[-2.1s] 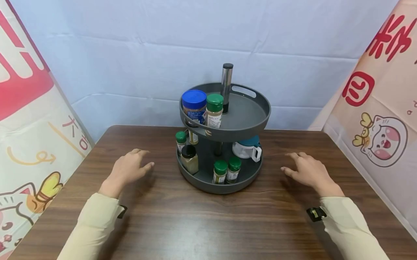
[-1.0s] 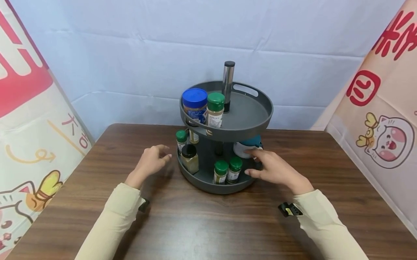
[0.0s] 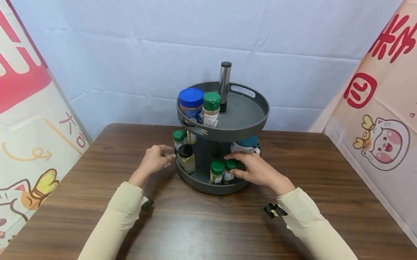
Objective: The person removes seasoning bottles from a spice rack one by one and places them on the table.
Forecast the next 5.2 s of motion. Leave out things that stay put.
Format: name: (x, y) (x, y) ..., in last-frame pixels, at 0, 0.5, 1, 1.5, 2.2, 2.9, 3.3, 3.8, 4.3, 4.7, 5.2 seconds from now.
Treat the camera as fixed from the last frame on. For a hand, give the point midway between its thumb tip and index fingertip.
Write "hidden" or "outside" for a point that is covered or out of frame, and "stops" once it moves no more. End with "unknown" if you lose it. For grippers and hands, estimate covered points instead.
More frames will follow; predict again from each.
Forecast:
green-capped spice bottle with white label: (229, 171) (230, 171) (230, 172) (234, 169) (239, 166) (264, 156) (276, 153) (286, 158) (289, 162) (292, 163) (300, 164)
right hand: (232, 166) (234, 166) (234, 167) (236, 162) (242, 157) (273, 150) (288, 148) (294, 152) (295, 156) (298, 157) (306, 158)

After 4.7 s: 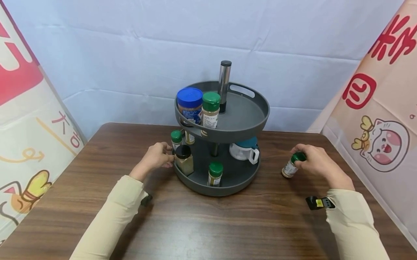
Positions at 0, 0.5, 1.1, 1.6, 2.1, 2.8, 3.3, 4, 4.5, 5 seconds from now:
green-capped spice bottle with white label: (293, 165) (301, 166) stops
right hand: (298, 158) (306, 159) (306, 158) (304, 151) (301, 150) (274, 151) (265, 151) (261, 155) stops

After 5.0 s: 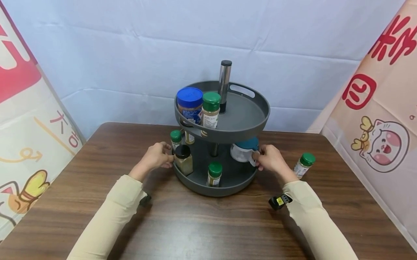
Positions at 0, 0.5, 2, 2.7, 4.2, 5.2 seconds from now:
clear seasoning pot with teal lid: (244, 150) (243, 148) (271, 132) (275, 142) (274, 151) (275, 151)
right hand: (260, 157) (261, 152) (283, 145) (283, 153) (287, 163) (279, 165)

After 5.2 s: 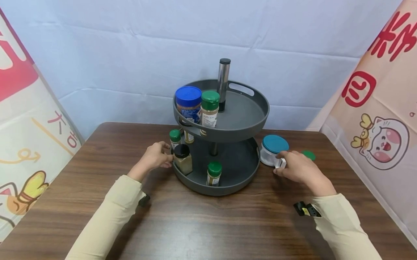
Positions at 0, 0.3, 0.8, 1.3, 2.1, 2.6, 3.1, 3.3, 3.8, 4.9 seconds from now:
green-capped spice bottle with yellowish contents: (214, 173) (214, 173) (214, 173) (214, 173) (214, 173) (212, 176) (212, 176) (214, 174) (217, 170) (246, 165)
right hand: (279, 164) (267, 166) (248, 169) (232, 171) (214, 170) (213, 174) (213, 175) (215, 172) (218, 167) (249, 160)

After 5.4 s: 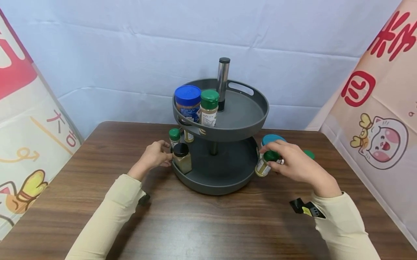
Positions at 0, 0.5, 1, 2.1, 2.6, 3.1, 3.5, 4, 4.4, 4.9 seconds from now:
green-capped spice bottle with yellowish contents: (267, 163) (281, 167) (295, 174) (320, 177) (320, 177) (320, 178) (327, 181) stops
right hand: (268, 159) (284, 163) (297, 168) (324, 172) (325, 172) (323, 170) (317, 166) (310, 166) (301, 167) (285, 170)

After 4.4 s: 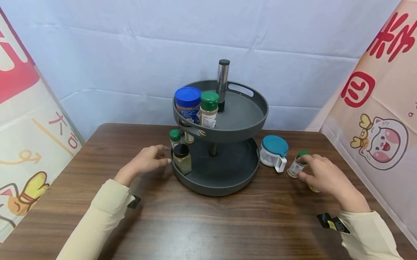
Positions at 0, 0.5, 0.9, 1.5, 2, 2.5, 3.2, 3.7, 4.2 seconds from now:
left hand: (174, 154) (174, 157) (177, 156) (181, 152) (185, 152) (191, 152) (192, 152) (193, 152) (189, 145)
right hand: (301, 168) (285, 171) (273, 171) (263, 165) (260, 167) stops

